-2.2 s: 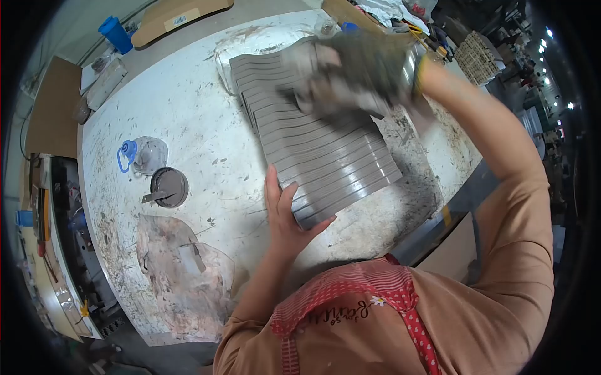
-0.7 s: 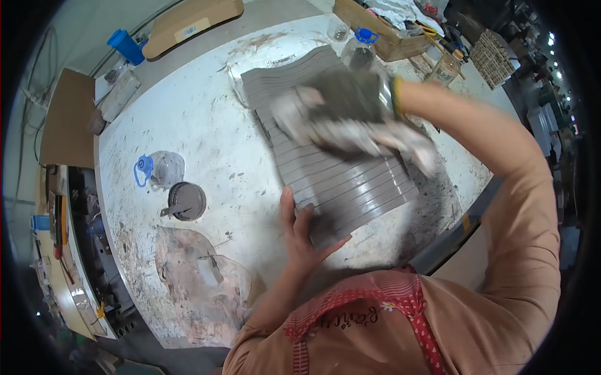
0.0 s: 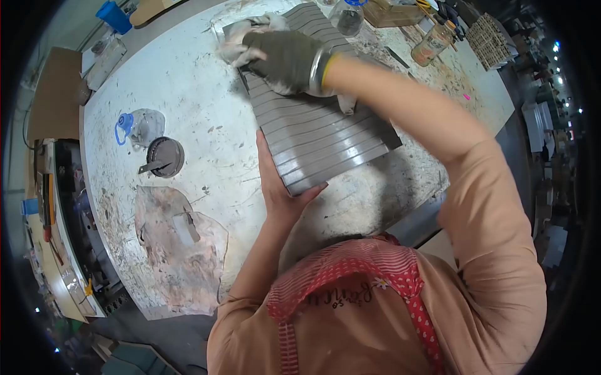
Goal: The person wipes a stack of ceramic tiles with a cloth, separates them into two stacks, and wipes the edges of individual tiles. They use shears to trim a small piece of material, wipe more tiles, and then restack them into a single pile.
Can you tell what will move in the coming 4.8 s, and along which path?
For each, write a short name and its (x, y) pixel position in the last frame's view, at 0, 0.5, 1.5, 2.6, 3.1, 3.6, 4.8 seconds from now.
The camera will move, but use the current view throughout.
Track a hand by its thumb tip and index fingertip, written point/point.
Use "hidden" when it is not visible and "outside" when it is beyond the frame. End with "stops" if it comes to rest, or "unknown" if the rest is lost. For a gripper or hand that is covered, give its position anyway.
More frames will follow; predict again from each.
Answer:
stack of grey wavy tiles: (313, 101) (299, 91) (310, 89) (307, 91) (306, 94) (310, 90) hidden
stained white wiping cloth: (254, 45) (306, 119) (400, 37) (371, 182) (440, 107) (408, 62) (344, 69)
left hand: (327, 180)/(266, 134) (320, 179)/(259, 134) (322, 178)/(276, 137) (322, 178)/(276, 139) (318, 178)/(278, 137) (338, 186)/(305, 131) unknown
right hand: (258, 84)/(233, 65) (339, 115)/(313, 115) (396, 30)/(386, 14) (384, 201)/(357, 178) (447, 93)/(439, 83) (411, 77)/(399, 55) (339, 91)/(342, 91)

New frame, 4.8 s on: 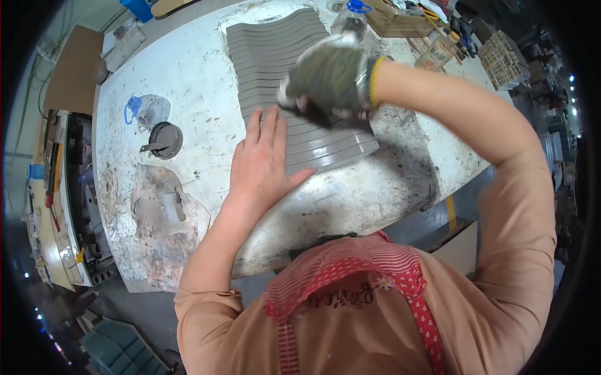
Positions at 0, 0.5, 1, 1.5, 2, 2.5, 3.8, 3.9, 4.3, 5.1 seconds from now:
stained white wiping cloth: (324, 70) (400, 118) (379, 125) (381, 123) (384, 112) (492, 138) (425, 187) (444, 169) (420, 189) (432, 177)
single grey wavy tile: hidden hidden (307, 110) (310, 113) (305, 96) (394, 117) (382, 211) (396, 206) (371, 213) (389, 207)
right hand: (318, 91)/(321, 91) (385, 93)/(385, 86) (376, 118)/(382, 102) (370, 109)/(361, 99) (375, 98)/(365, 82) (506, 129)/(500, 113) (410, 208)/(417, 185) (426, 192)/(432, 171) (401, 225)/(413, 201) (431, 189)/(442, 168)

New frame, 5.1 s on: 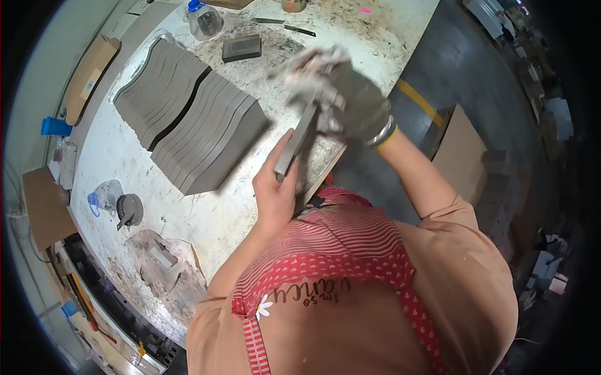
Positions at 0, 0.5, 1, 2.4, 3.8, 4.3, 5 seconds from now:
stained white wiping cloth: (315, 82) (293, 88) (267, 131) (273, 154) hidden hidden (320, 89)
single grey wavy tile: (300, 139) (295, 151) (304, 137) (228, 151) hidden hidden (227, 143)
left hand: (296, 162)/(289, 135) (293, 165)/(286, 140) (292, 175)/(286, 151) (224, 185)/(166, 176) unknown
right hand: (325, 94)/(318, 67) (312, 135)/(298, 102) (307, 151)/(294, 123) (262, 132)/(263, 125) unknown

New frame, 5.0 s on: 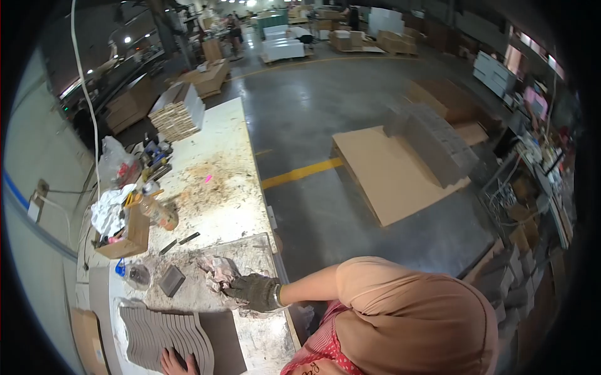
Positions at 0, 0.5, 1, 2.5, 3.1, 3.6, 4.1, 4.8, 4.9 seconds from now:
stack of grey wavy tiles: (174, 339) (174, 339) (174, 339) (184, 328) (177, 333) (175, 335) (167, 354) (172, 342) (173, 343)
stained white wiping cloth: (222, 277) (241, 289) (208, 251) stops
left hand: (191, 356)/(170, 348) (188, 358)/(170, 349) outside (147, 369)/(147, 360) (138, 367)/(137, 357) (137, 365)/(137, 356) outside outside/(168, 371) outside/(169, 374)
right hand: (243, 306)/(226, 285) (222, 281)/(205, 268) (151, 283)/(146, 280) (142, 298)/(142, 294) (134, 305)/(136, 302) (129, 308)/(132, 305) (136, 293)/(145, 296) (157, 301)/(160, 306) (151, 303)/(154, 309)

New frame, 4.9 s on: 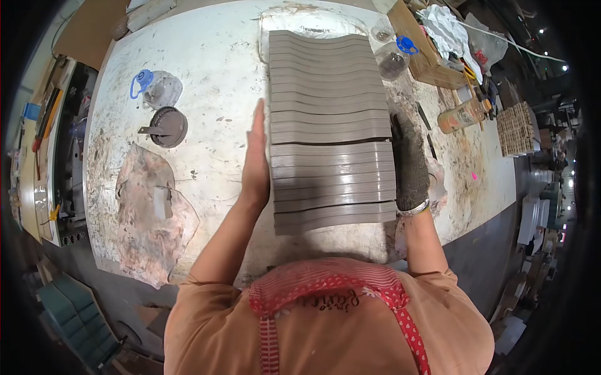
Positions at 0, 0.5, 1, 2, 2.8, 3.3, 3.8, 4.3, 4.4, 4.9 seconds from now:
small grey sanding pad: (161, 202) (161, 202) (161, 202) (162, 199) (263, 187) (264, 205) (262, 202) (245, 178) (270, 172) (253, 140)
left hand: (233, 121)/(263, 105) (217, 176)/(234, 135) (303, 226)/(278, 174) (161, 206)/(147, 192) (247, 197)/(252, 165) (250, 216)/(252, 181) (248, 218)/(248, 184) (242, 199)/(241, 164) (255, 188)/(255, 152) (249, 159)/(249, 127)
right hand: (407, 125)/(384, 113) (424, 142)/(404, 127) (387, 160)/(384, 140) (321, 134)/(309, 108) stops

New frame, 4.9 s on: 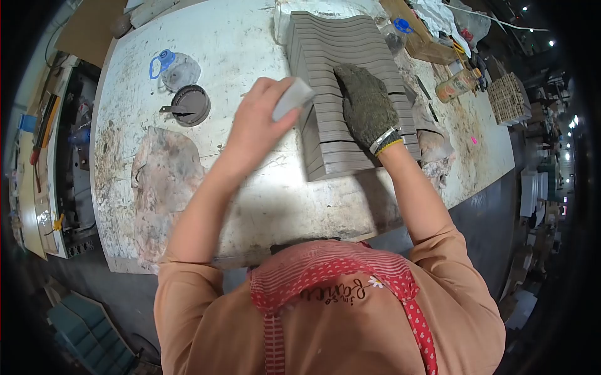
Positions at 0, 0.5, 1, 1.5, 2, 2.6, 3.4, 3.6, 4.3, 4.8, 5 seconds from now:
stack of grey wavy tiles: (347, 94) (349, 92) (347, 91) (344, 89) (345, 86) (344, 85) (344, 84) (344, 84) (343, 84) (394, 75) (411, 91)
small grey sanding pad: (293, 98) (282, 91) (293, 80) (283, 55) (277, 45) (276, 30) (277, 8) (272, 26) (258, 32) (348, 49) (447, 28)
left hand: (295, 111)/(293, 83) (294, 95)/(290, 73) (296, 85)/(292, 62) (286, 66)/(280, 46) (282, 45)/(279, 30) (280, 32)/(276, 21) (278, 14)/(274, 4) (276, 25)/(273, 15) (261, 38)/(259, 22) (332, 64)/(335, 29) (378, 107)/(363, 49)
right hand: (349, 91)/(341, 68) (349, 92)/(340, 67) (344, 85)/(338, 60) (323, 51)/(326, 37) (322, 51)/(326, 36) (322, 51)/(326, 36) (320, 48)/(326, 34) (321, 49)/(327, 34) (328, 42)/(333, 31) (359, 50)/(339, 49) (456, 40)/(424, 20)

